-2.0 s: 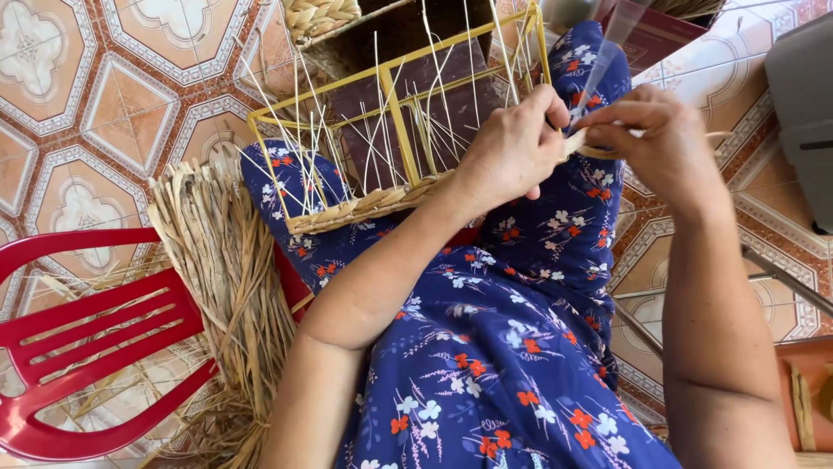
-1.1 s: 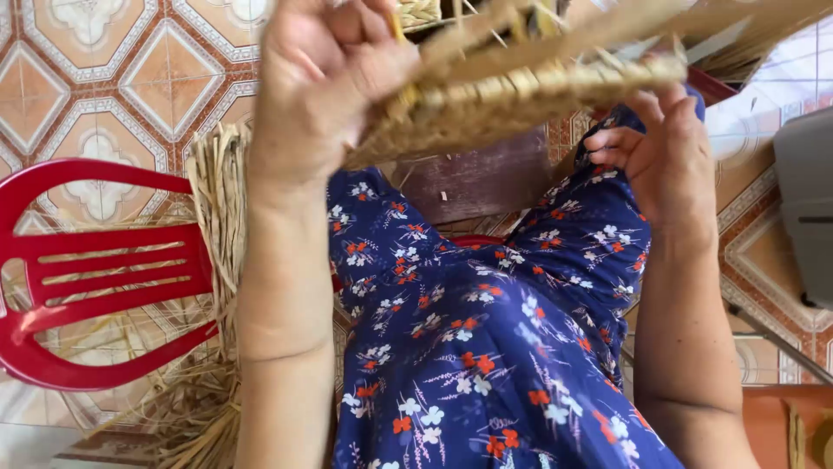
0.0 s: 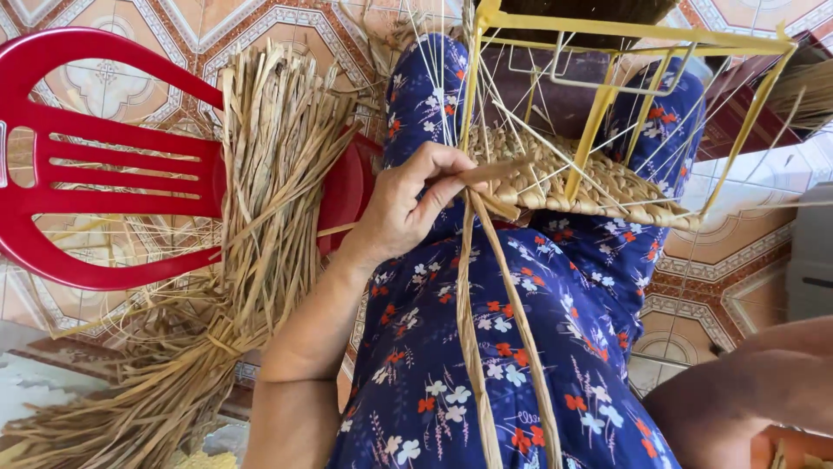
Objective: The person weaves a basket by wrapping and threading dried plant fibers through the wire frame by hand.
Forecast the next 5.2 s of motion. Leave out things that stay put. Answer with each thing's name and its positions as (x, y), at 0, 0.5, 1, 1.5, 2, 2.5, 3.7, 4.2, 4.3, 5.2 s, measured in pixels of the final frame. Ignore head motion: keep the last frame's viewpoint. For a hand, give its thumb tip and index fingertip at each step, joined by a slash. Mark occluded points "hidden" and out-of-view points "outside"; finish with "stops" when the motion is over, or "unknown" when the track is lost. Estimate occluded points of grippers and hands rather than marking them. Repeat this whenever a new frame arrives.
left hand: (467, 179)/(469, 167) (466, 172)/(468, 166) (502, 195)/(513, 178) (499, 171)/(502, 164) (506, 192)/(523, 170) (509, 182)/(506, 168) (514, 179)/(514, 168) (509, 177)/(507, 169) (508, 173)/(508, 163) (528, 186)/(529, 176)
right hand: (752, 266)/(741, 251) (510, 196)/(511, 183) (560, 212)/(572, 199) (462, 263)/(491, 196) (545, 216)/(552, 206) (583, 186)/(575, 169) (547, 181)/(548, 168) (546, 191)/(535, 171) (537, 178)/(530, 157) (582, 197)/(573, 166)

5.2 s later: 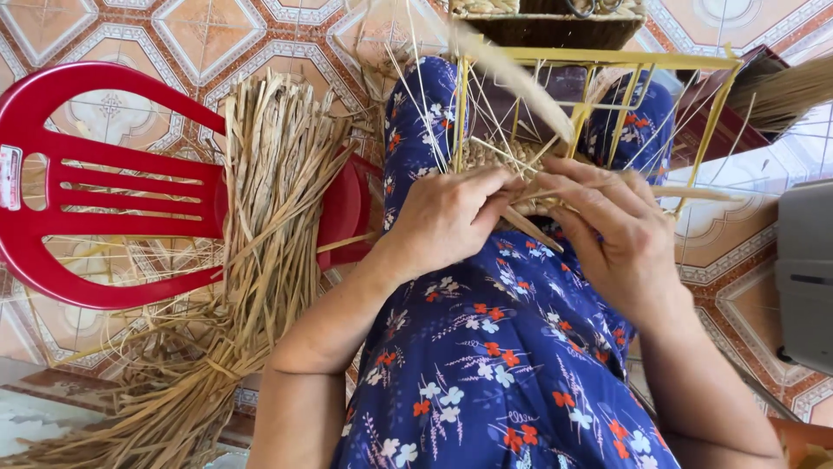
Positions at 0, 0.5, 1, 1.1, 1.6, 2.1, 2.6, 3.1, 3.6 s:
left hand: (513, 194)/(514, 184) (521, 188)/(516, 179) (510, 192)/(519, 175) (489, 190)/(491, 164) (505, 179)/(497, 169) (520, 197)/(510, 188) (512, 192)/(508, 187) (537, 203)/(543, 192) (489, 177)/(485, 140)
right hand: (563, 201)/(553, 173) (573, 213)/(580, 207) (678, 254)/(695, 252) (723, 262)/(731, 257) (533, 256)/(542, 235) (559, 213)/(545, 187) (555, 205)/(563, 202) (564, 208)/(572, 198) (576, 212)/(582, 216)

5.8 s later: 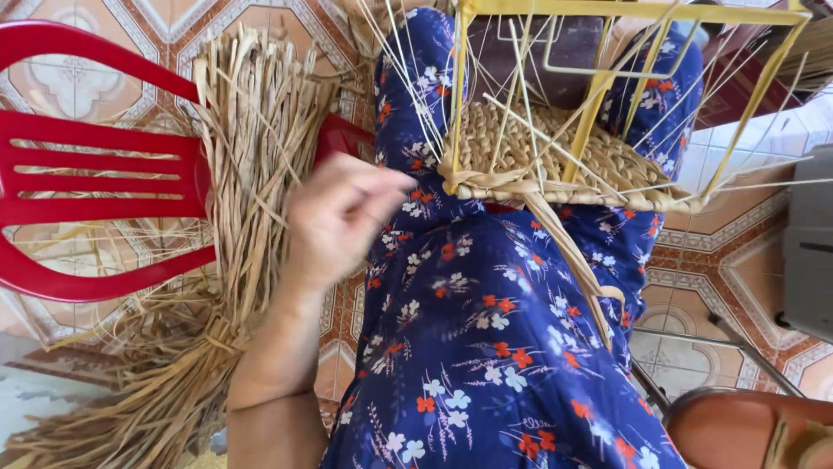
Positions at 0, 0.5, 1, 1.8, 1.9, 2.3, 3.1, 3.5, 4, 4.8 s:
yellow wire basket frame with woven base: (592, 111) (593, 106) (584, 104) (581, 107) (582, 106) (587, 111) (583, 114) (576, 118) (583, 115) (576, 116)
long dried fiber strand: hidden (645, 232) (567, 183) (637, 219) (598, 212) (626, 223) (577, 220) (625, 275) (614, 283) (632, 297)
left hand: (395, 184)/(393, 175) (542, 189)/(534, 163) (519, 208)/(518, 200) (541, 179)/(525, 163) (545, 192)/(541, 160) (560, 192)/(557, 168) (548, 178)/(542, 157) (543, 177)/(542, 155) (552, 170)/(549, 167) (532, 193)/(553, 159)

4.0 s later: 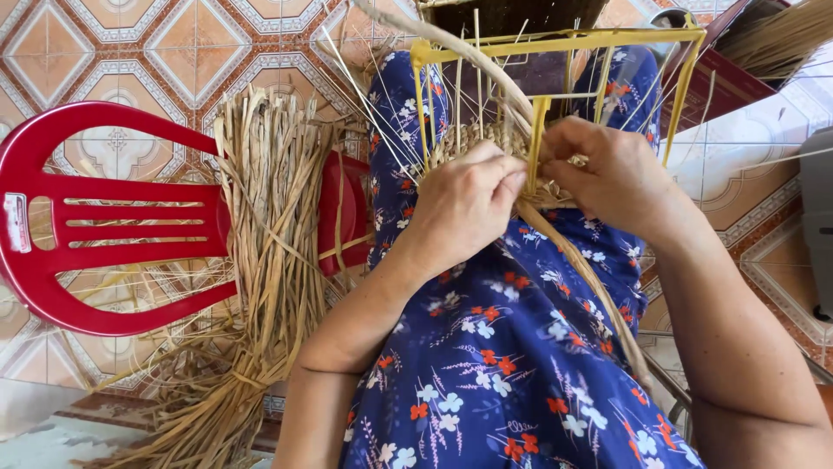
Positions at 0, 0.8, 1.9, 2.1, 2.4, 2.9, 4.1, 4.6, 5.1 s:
long dried fiber strand: (592, 280) (610, 293) (627, 305) (687, 275) (688, 223) (687, 249) (691, 176) (595, 215) (686, 253)
left hand: (522, 177)/(519, 175) (508, 201)/(521, 167) (522, 216)/(543, 189) (536, 204)/(539, 191) (529, 191)/(546, 174) (537, 204)/(548, 191) (553, 193)/(546, 183) (568, 197)/(571, 193) (557, 182)/(559, 177)
right hand: (544, 173)/(539, 161) (570, 159)/(556, 132) (632, 284)/(608, 250) (671, 257)/(661, 235) (586, 247)/(583, 228) (575, 199)/(566, 167) (600, 221)/(586, 218) (601, 226)/(624, 210) (567, 271)/(569, 246)

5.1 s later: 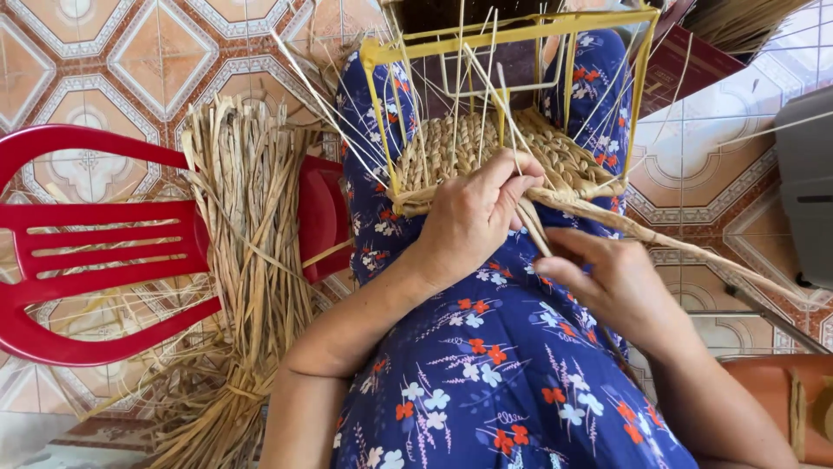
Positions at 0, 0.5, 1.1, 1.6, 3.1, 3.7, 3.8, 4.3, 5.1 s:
long dried fiber strand: (664, 241) (588, 219) (651, 172) (675, 105) (559, 221) (721, 114) (720, 146) (707, 105) (731, 110)
left hand: (531, 176)/(533, 171) (553, 193)/(547, 184) (547, 186)/(541, 176) (556, 178)/(550, 175) (580, 168)/(569, 154) (589, 187)/(577, 173) (590, 191)/(578, 175) (584, 198)/(572, 182) (572, 194)/(567, 178)
right hand: (550, 263)/(550, 237) (612, 205)/(601, 183) (596, 209)/(605, 161) (624, 206)/(613, 198) (568, 251)/(581, 232) (629, 199)/(625, 185) (623, 196)/(625, 190) (625, 186)/(607, 180) (595, 179)/(596, 149)

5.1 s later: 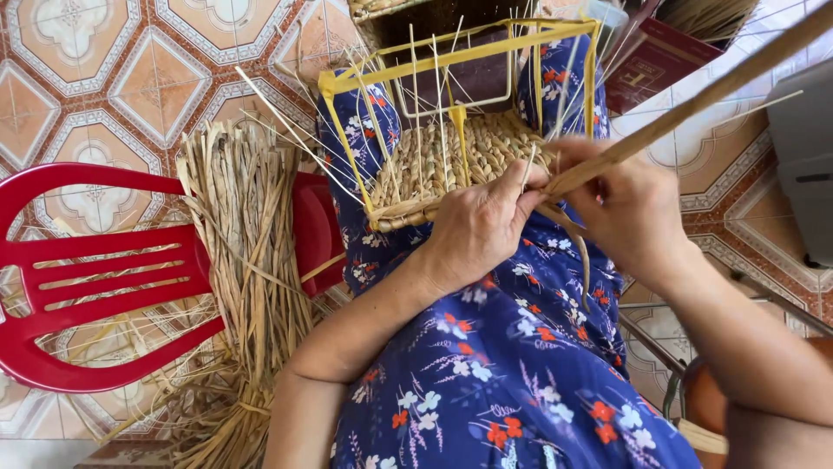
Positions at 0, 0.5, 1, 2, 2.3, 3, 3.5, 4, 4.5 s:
long dried fiber strand: (690, 107) (667, 87) (683, 181) (649, 182) (653, 184) (718, 180) hidden hidden hidden
left hand: (544, 198)/(537, 183) (552, 179)/(542, 167) (574, 186)/(578, 176) (582, 172)/(572, 162) (583, 175)/(568, 160) (587, 183)/(570, 179) (581, 180)/(575, 177) (581, 215)/(577, 186) (565, 201)/(574, 170)
right hand: (567, 182)/(564, 153) (625, 194)/(624, 193) (612, 181)/(633, 150) (637, 202)/(607, 209) (591, 232)/(596, 222) (597, 163)/(603, 145) (594, 177)/(585, 129) (623, 170)/(606, 149) (668, 182)/(634, 172)

